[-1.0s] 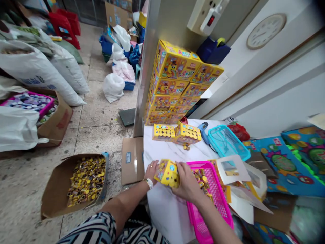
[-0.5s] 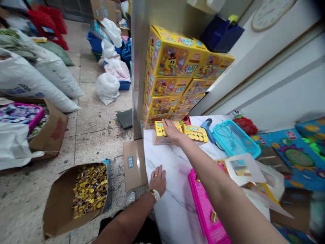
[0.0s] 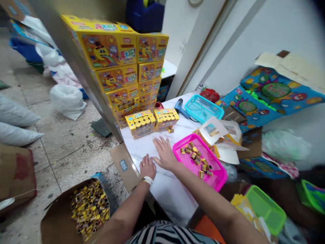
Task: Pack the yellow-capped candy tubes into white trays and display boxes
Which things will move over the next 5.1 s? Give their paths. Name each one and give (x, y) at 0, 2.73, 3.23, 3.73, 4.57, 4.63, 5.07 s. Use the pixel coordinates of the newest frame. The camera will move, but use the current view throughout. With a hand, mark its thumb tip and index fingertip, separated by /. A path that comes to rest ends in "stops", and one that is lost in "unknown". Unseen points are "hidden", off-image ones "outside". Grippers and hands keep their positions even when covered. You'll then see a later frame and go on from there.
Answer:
yellow display box with white interior: hidden hidden hidden hidden (231, 187) (229, 192) (205, 222)
left hand: (153, 164)/(152, 158) (177, 211)/(173, 192) (181, 223)/(173, 198) (173, 222)/(171, 197) (245, 233)/(245, 212) (239, 221)/(234, 199) (188, 219)/(183, 202)

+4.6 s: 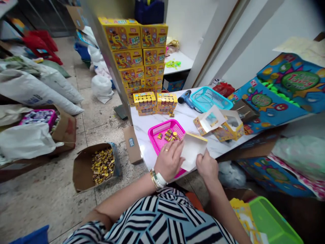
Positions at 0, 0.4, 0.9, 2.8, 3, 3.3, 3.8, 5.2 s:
yellow display box with white interior: (192, 151) (168, 168) (163, 163) (152, 169) (154, 167) (155, 171) hidden (161, 163)
yellow-capped candy tube: hidden hidden hidden (168, 171) (169, 168) (173, 172) (174, 163) (174, 163)
yellow-capped candy tube: hidden hidden hidden hidden hidden hidden (181, 158) (165, 165)
left hand: (183, 158)/(184, 143) (154, 159)/(155, 150) unknown
right hand: (201, 155)/(203, 150) (180, 163)/(177, 166) (174, 157)/(171, 155) (162, 171)/(159, 162) (164, 164)/(161, 155) (162, 168)/(162, 167) (181, 156)/(179, 154) (178, 148)/(176, 147)

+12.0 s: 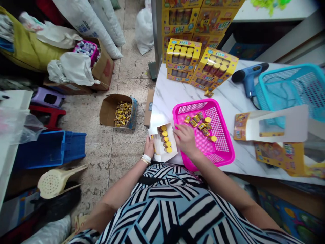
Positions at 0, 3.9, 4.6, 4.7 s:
yellow-capped candy tube: hidden (200, 127) (199, 124) (191, 125)
right hand: (176, 133)/(174, 132) (165, 140)/(166, 136) (196, 125)/(198, 121) (190, 126)/(190, 122)

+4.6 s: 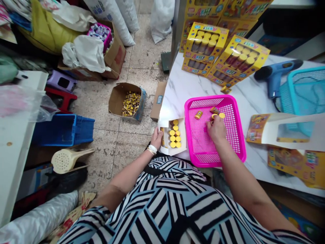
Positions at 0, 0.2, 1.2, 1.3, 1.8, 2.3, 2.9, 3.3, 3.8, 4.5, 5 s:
yellow-capped candy tube: (211, 121) (203, 120) hidden hidden hidden hidden hidden hidden hidden hidden hidden
yellow-capped candy tube: (199, 115) (199, 115) (199, 115) (199, 115) (195, 119) (197, 120) (168, 134) (176, 125) hidden hidden hidden
yellow-capped candy tube: hidden hidden (206, 113) (206, 113) (206, 113) (206, 113) (206, 113) (206, 113) (206, 113) (198, 123) (172, 144)
right hand: (208, 121)/(210, 117) (201, 121)/(201, 117) (169, 129)/(168, 127) (171, 128)/(170, 127) (193, 119)/(197, 115) (196, 120)/(195, 115) (169, 138)/(168, 130) (174, 127)/(175, 122) (186, 118)/(186, 118) (192, 126)/(196, 118) (170, 148)/(166, 145)

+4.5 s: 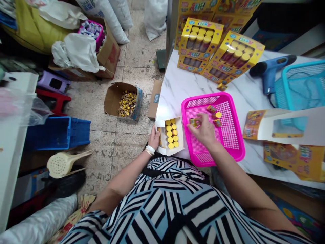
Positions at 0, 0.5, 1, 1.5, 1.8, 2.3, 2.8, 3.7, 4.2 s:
yellow-capped candy tube: (194, 123) (169, 145) (164, 146) stops
yellow-capped candy tube: hidden (217, 124) (217, 124) (217, 124) (209, 124) (196, 124) (164, 140) stops
yellow-capped candy tube: (218, 115) (218, 115) (218, 115) (218, 115) (218, 115) (218, 115) (218, 115) (180, 123) (168, 133)
right hand: (189, 125)/(193, 117) (167, 149)/(163, 146) (165, 145)/(164, 145) (166, 147)/(162, 147) (207, 118)/(208, 117) (193, 127)/(194, 123) (179, 131)/(176, 128) (182, 128)/(181, 121) (173, 131)/(171, 131)

